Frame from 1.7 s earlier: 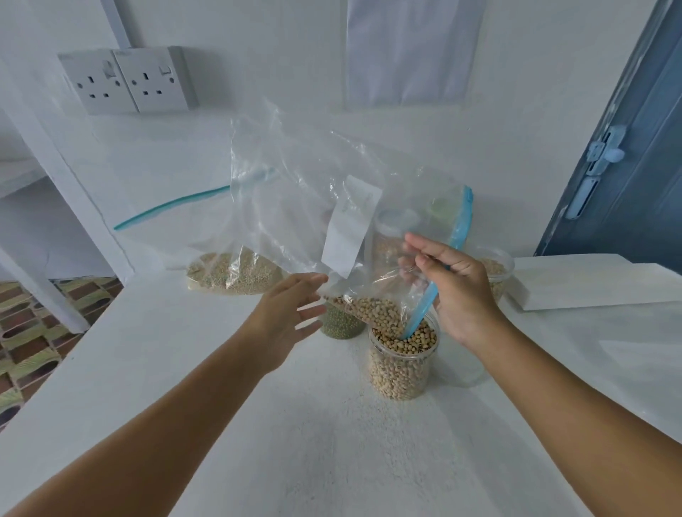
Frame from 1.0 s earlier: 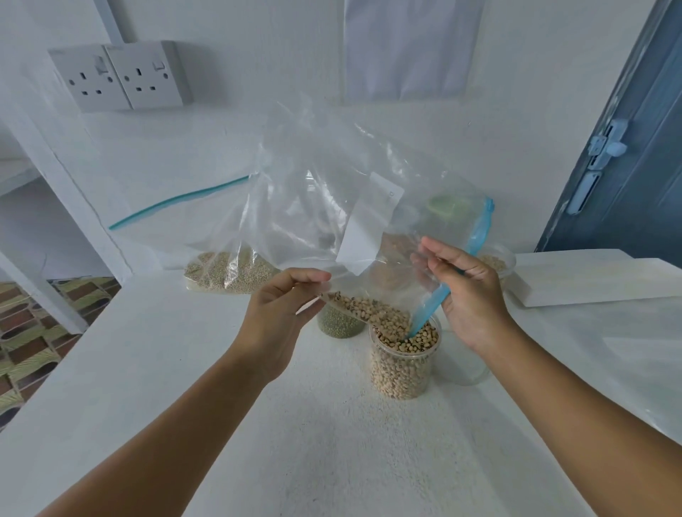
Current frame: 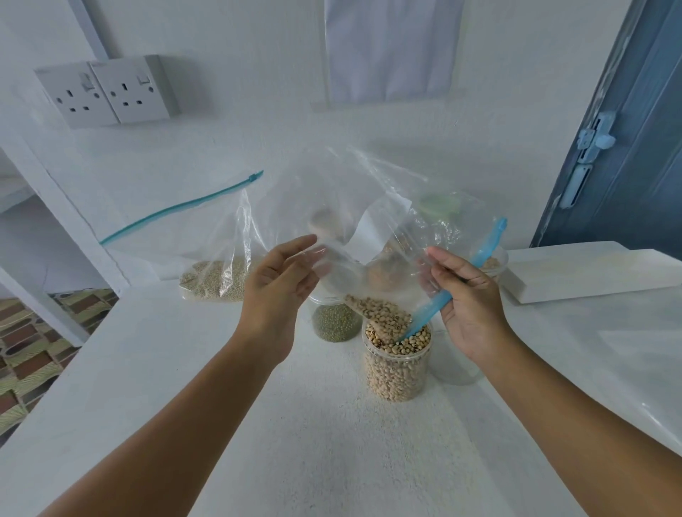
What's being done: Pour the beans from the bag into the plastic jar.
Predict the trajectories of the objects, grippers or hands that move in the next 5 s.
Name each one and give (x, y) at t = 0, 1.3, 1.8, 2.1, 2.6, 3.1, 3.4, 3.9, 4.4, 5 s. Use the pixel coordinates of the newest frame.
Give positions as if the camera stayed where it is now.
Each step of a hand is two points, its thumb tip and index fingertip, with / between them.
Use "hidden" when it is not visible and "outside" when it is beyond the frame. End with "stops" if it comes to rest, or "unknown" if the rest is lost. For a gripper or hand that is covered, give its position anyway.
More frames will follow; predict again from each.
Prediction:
clear zip bag with blue seal and white label: (373, 235) (374, 239) (368, 228) (374, 238) (375, 242) (371, 236) (377, 224) (381, 222) (372, 228) (378, 217)
left hand: (315, 257)/(315, 241) (357, 295)/(373, 284) (352, 290)/(366, 282) (355, 291)/(368, 282) (359, 289)/(369, 278) (354, 283)/(368, 273) (363, 283)/(374, 271) (365, 299)/(377, 288) (364, 299)/(374, 289) (369, 301)/(376, 283)
right hand: (432, 271)/(430, 249) (410, 294)/(420, 254) (405, 292)/(415, 255) (409, 291)/(417, 255) (409, 292)/(417, 254) (410, 289)/(420, 250) (414, 286)/(427, 249) (411, 290)/(425, 251) (404, 289)/(419, 251) (405, 287)/(422, 251)

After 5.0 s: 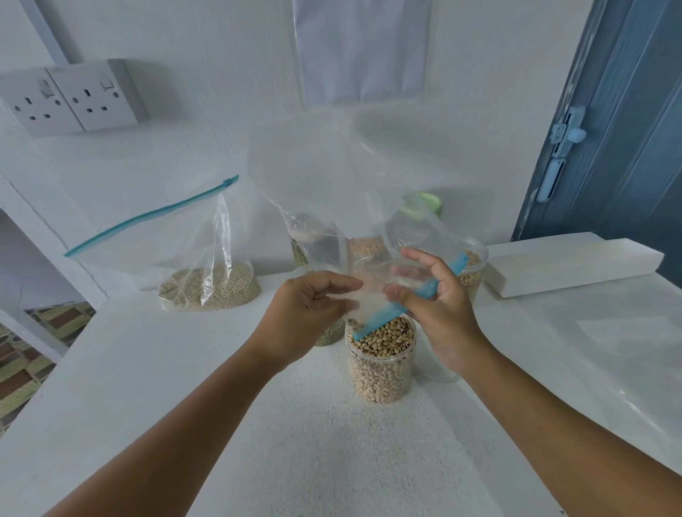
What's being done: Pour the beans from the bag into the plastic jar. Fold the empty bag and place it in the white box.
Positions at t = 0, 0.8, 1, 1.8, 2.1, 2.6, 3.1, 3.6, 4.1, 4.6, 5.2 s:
clear zip bag with blue seal and white label: (355, 219) (357, 221) (358, 220) (339, 245) (286, 259) (284, 329) (195, 297) (222, 273) (481, 293) (564, 300) outside
left hand: (350, 304)/(356, 286) (357, 312)/(359, 283) (359, 314)/(360, 285) (288, 313)/(308, 270) (154, 293)/(193, 269) (209, 256)/(216, 289) (167, 238)/(178, 225) (146, 191)/(148, 173) (390, 213)/(394, 191) (487, 226)/(494, 211) (592, 262)/(591, 245)
right hand: (386, 288)/(401, 251) (390, 288)/(404, 250) (392, 288)/(406, 252) (369, 228)/(358, 196) (318, 236)/(286, 208) (326, 264)/(281, 265) (314, 236)/(298, 211) (323, 217)/(312, 191) (542, 215)/(528, 194) (614, 239)/(596, 225) outside

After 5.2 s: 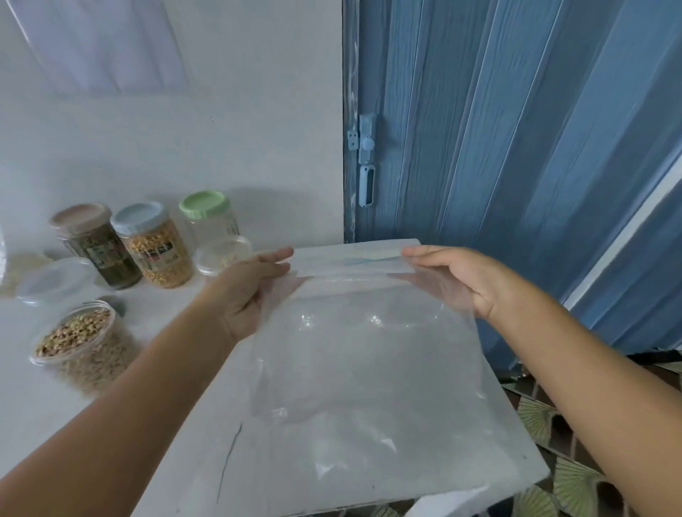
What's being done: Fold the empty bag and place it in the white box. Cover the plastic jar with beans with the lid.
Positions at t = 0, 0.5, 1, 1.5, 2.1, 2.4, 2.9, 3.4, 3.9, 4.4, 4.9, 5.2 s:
clear zip bag with blue seal and white label: (368, 341) (385, 374) (386, 379) (378, 367) (387, 385) (385, 379) (383, 381) (382, 359) stops
long white cardboard box: (346, 269) (346, 269) (357, 269) (378, 268) (369, 272) stops
clear plastic jar of black-eyed beans: (87, 350) (87, 350) (87, 350) (87, 350) (87, 350) (87, 350) (87, 350) (87, 350) (87, 350) (90, 355) (98, 353) (106, 350)
clear round plastic lid: (179, 356) (179, 356) (179, 356) (179, 356) (179, 356) (179, 356) (179, 356) (179, 356) (179, 356) (179, 356) (167, 347) (119, 306)
left hand: (289, 270)/(294, 253) (319, 352)/(316, 339) (301, 287)/(317, 271) (311, 273)/(326, 262) (370, 311)/(351, 272) (386, 430)/(372, 355) (386, 441)/(368, 357) (342, 350)/(330, 327) (164, 307)/(123, 262) (62, 360)/(65, 304) (62, 369)/(74, 308) (76, 365)/(82, 306)
right hand: (412, 263)/(400, 255) (430, 337)/(416, 320) (425, 338)/(415, 324) (416, 324)/(407, 310) (384, 324)/(388, 301) (376, 381)/(382, 338) (379, 388)/(385, 338) (377, 343)/(383, 305) (186, 310)/(211, 257) (113, 355)/(155, 295) (145, 378)/(189, 307) (88, 348)/(116, 268)

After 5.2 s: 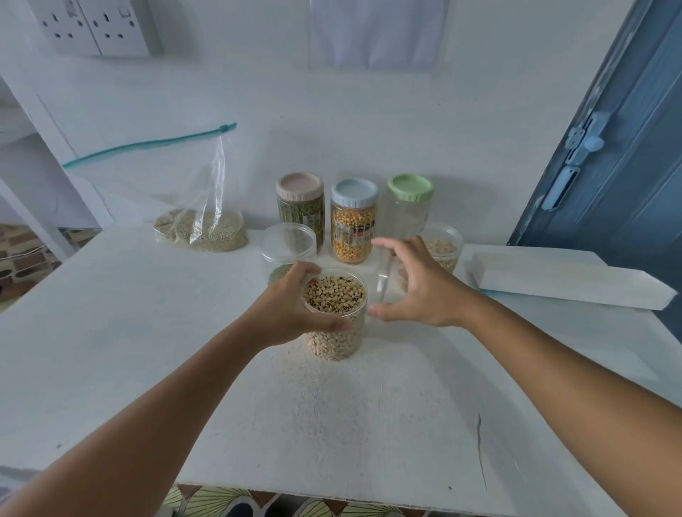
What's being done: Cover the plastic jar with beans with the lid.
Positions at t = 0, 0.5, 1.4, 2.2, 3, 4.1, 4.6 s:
clear round plastic lid: (384, 279) (333, 291) (339, 291) stops
left hand: (349, 328)/(323, 272) (343, 335)/(328, 278) (343, 335)/(328, 281) (349, 338)/(329, 283) (349, 341)/(327, 286) (358, 338)/(331, 285) (356, 341)/(330, 288)
right hand: (366, 315)/(372, 242) (325, 317)/(322, 255) (344, 296)/(368, 285) (345, 317)/(369, 283) (315, 322)/(363, 281) (324, 302)/(356, 262) (330, 326)/(338, 257)

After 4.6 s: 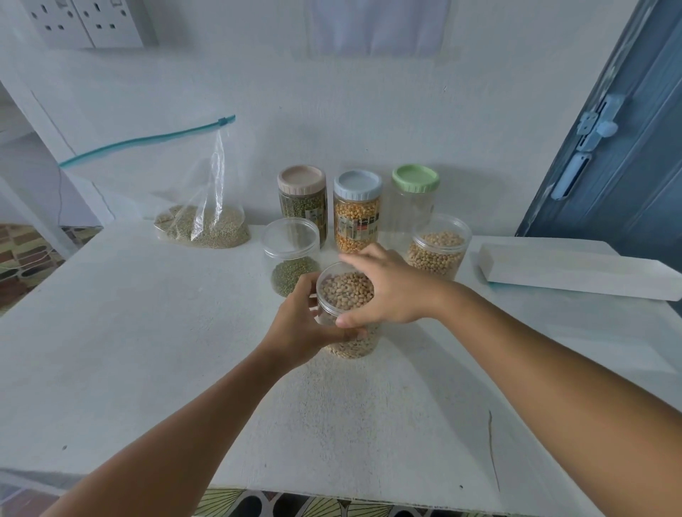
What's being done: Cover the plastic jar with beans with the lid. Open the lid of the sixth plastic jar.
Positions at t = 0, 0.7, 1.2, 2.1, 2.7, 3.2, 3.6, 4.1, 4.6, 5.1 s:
clear plastic jar of black-eyed beans: (350, 316) (356, 312) (363, 269) (361, 266) (352, 256) stops
clear round plastic lid: (348, 289) (356, 285) (364, 243) (359, 239) (352, 238) stops
clear lidded jar of soybeans: (438, 250) (438, 250) (438, 250) (433, 257) (422, 261) (421, 260) (418, 263) (404, 255) stops
tall empty clear plastic jar: (411, 212) (411, 212) (411, 212) (411, 212) (411, 212) (442, 221) (473, 257) (462, 309) (376, 328) (375, 326)
green screw lid: (416, 178) (416, 178) (416, 178) (416, 178) (416, 178) (448, 183) (484, 215) (475, 260) (379, 277) (378, 275)
left hand: (363, 338)/(335, 283) (366, 331)/(326, 265) (368, 277)/(344, 237) (368, 266)/(360, 240) (425, 265)/(425, 233) (423, 264)/(424, 230) (424, 266)/(423, 236) (431, 328)/(418, 254) (396, 329)/(369, 266) (383, 335)/(370, 272)
right hand: (336, 323)/(342, 251) (349, 311)/(366, 248) (349, 257)/(378, 228) (424, 258)/(436, 229) (435, 201)/(441, 173) (445, 198)/(446, 185) (480, 239)/(481, 220) (473, 292)/(473, 263) (378, 287)/(400, 250) (360, 299)/(392, 271)

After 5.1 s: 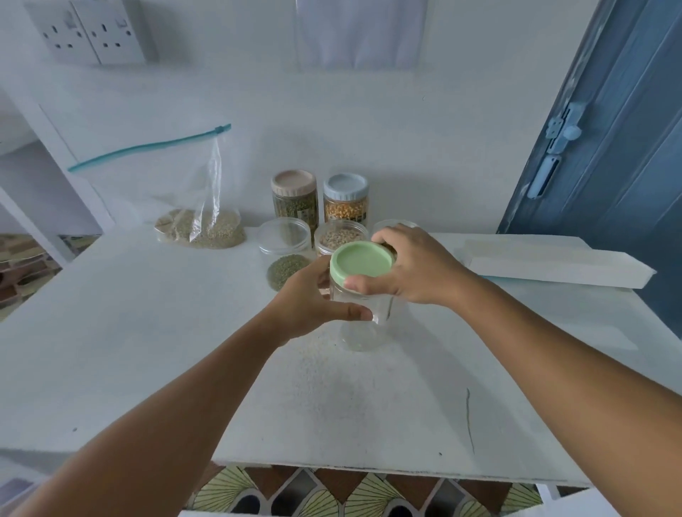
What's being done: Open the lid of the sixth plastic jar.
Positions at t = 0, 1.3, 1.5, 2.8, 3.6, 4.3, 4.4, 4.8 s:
tall empty clear plastic jar: (361, 313) (309, 301) (310, 301) (309, 301) (308, 301) (309, 302) (309, 299) (313, 288)
green screw lid: (361, 264) (305, 255) (307, 254) (304, 253) (301, 254) (305, 253) (299, 239) (376, 232)
left hand: (368, 319)/(356, 263) (312, 300)/(311, 255) (311, 301)/(314, 255) (306, 300)/(305, 251) stops
right hand: (345, 284)/(374, 261) (284, 276)/(306, 244) (289, 270)/(307, 225) (274, 267)/(303, 227) (290, 281)/(292, 214) (309, 283)/(280, 230) (302, 269)/(274, 216) (358, 243)/(391, 209)

